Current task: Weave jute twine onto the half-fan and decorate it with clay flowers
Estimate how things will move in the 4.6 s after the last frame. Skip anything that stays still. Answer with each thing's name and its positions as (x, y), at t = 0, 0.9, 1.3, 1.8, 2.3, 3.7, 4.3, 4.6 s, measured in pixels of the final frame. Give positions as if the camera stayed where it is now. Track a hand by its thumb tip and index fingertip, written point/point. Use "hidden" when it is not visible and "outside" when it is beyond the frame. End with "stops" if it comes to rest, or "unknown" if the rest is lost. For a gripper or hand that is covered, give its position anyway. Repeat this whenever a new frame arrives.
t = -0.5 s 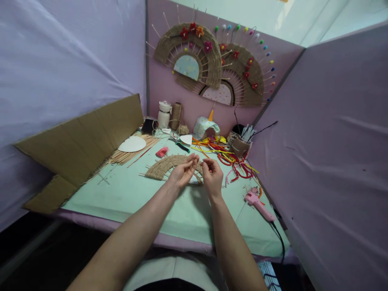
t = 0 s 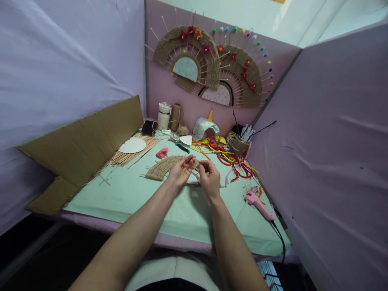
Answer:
left hand: (185, 157)/(191, 152) (172, 150)/(189, 148) (170, 151)/(187, 149) (169, 152)/(186, 151) (171, 155)/(189, 152) (169, 151)/(186, 148) stops
right hand: (200, 165)/(198, 163) (184, 175)/(185, 157) (181, 177)/(183, 159) (179, 181)/(179, 162) (180, 178)/(184, 157) (182, 180)/(182, 162) (183, 178)/(184, 160) (183, 177)/(184, 160)

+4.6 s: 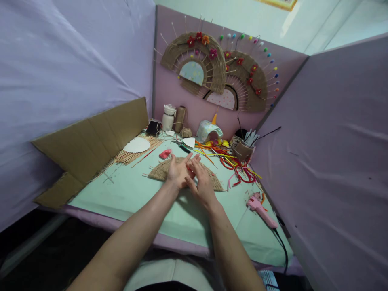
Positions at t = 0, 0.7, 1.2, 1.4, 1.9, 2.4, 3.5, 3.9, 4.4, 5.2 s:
small red clay ball: hidden (185, 173) (199, 172) (204, 172) (218, 172) (217, 168) (213, 170) stops
left hand: (174, 152)/(192, 151) (178, 154)/(195, 154) (180, 153)/(197, 155) (181, 153)/(198, 155) (182, 153)/(196, 156) (222, 190)/(224, 191) (225, 222)/(223, 222) stops
right hand: (186, 178)/(187, 162) (194, 172)/(195, 160) (190, 175)/(190, 166) (193, 173)/(193, 165) (218, 170)/(218, 164) (218, 167)/(218, 161) (216, 174)/(216, 167) (216, 174)/(215, 167) (215, 175)/(215, 168) (217, 173)/(215, 170)

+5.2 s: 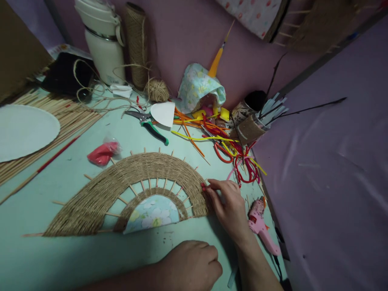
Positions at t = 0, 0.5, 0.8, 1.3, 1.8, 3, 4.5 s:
small plastic bag of red clay: (104, 154) (104, 154) (104, 154) (104, 154) (104, 154) (170, 189) (176, 199)
left hand: (218, 281)/(213, 276) (218, 282)/(213, 277) (218, 282)/(212, 277) (216, 279)/(213, 277) (221, 283)/(222, 276) (166, 197)/(182, 188) (178, 207)/(190, 200)
right hand: (209, 189)/(207, 183) (215, 193)/(209, 189) (213, 196)/(205, 191) (216, 197)/(207, 190) (221, 199)/(214, 191) (204, 238)/(199, 212) (189, 214)/(184, 211)

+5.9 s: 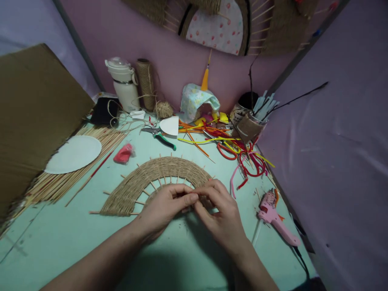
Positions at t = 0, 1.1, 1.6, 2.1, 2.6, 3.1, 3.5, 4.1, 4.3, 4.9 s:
small plastic bag of red clay: (124, 154) (124, 154) (124, 154) (124, 154) (124, 154) (125, 154) (124, 154) (126, 155) (141, 152) (141, 152)
small red clay ball: (196, 196) (190, 197) (191, 203) hidden hidden hidden hidden hidden hidden hidden
left hand: (199, 195)/(198, 202) (195, 190)/(192, 205) (193, 200)/(191, 197) (154, 176)/(151, 173) (111, 148)/(115, 147) (125, 157)/(124, 157) (124, 157)/(123, 159) (120, 152)/(123, 156) (110, 147)/(118, 150) (122, 145)/(125, 148)
right hand: (197, 198)/(192, 195) (197, 198)/(190, 195) (195, 201)/(191, 203) (176, 152)/(180, 151) (128, 144)/(133, 144) (127, 148)/(132, 150) (129, 149)/(129, 149) (135, 143)/(129, 143) (134, 144)/(128, 142) (125, 155)/(129, 148)

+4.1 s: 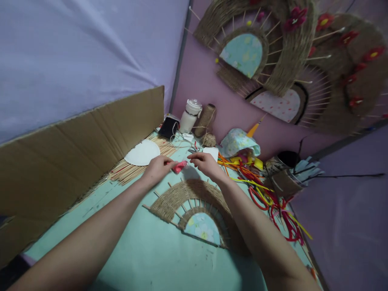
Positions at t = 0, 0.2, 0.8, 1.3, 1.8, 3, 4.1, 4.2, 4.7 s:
small plastic bag of red clay: (179, 167) (191, 168) stops
small red clay ball: hidden hidden hidden (212, 204) hidden hidden (206, 218) (210, 222) (231, 220)
left hand: (178, 163)/(176, 166) (175, 157)/(175, 160) (189, 160)/(194, 164) (214, 189)/(225, 189) (200, 178)/(223, 184) (196, 178)/(219, 187) (204, 185)/(225, 194) (207, 187)/(225, 195) (231, 218)/(232, 213)
right hand: (192, 161)/(187, 158) (194, 162)/(190, 158) (214, 174)/(211, 169) (249, 226)/(246, 217) (192, 250)/(216, 209) (189, 254)/(214, 209) (219, 229)/(222, 211) (215, 228)/(218, 211) (232, 228)/(244, 212)

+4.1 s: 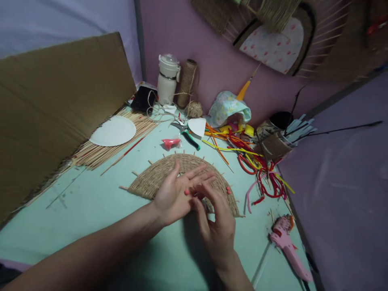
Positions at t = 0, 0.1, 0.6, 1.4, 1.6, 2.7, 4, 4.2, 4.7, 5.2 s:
small plastic bag of red clay: (171, 143) (171, 143) (171, 143) (171, 143) (171, 143) (171, 143) (183, 138) stops
small red clay ball: (187, 192) (189, 195) (211, 190) (211, 193) (212, 194) hidden hidden hidden hidden hidden
left hand: (182, 159)/(207, 165) (185, 160)/(208, 166) (212, 188)/(214, 183) (212, 192)/(210, 189) (212, 195)/(211, 193) (172, 150)/(178, 145) (188, 139)/(189, 131) (187, 138)/(190, 131) (182, 137)/(184, 131) (193, 138)/(201, 129)
right hand: (198, 200)/(200, 183) (195, 200)/(196, 184) (213, 197)/(225, 181) (213, 197)/(211, 193) (214, 197)/(213, 197) (187, 138)/(187, 140) (189, 134)/(188, 136) (189, 135)/(190, 136) (197, 134)/(191, 132) (246, 167)/(238, 164)

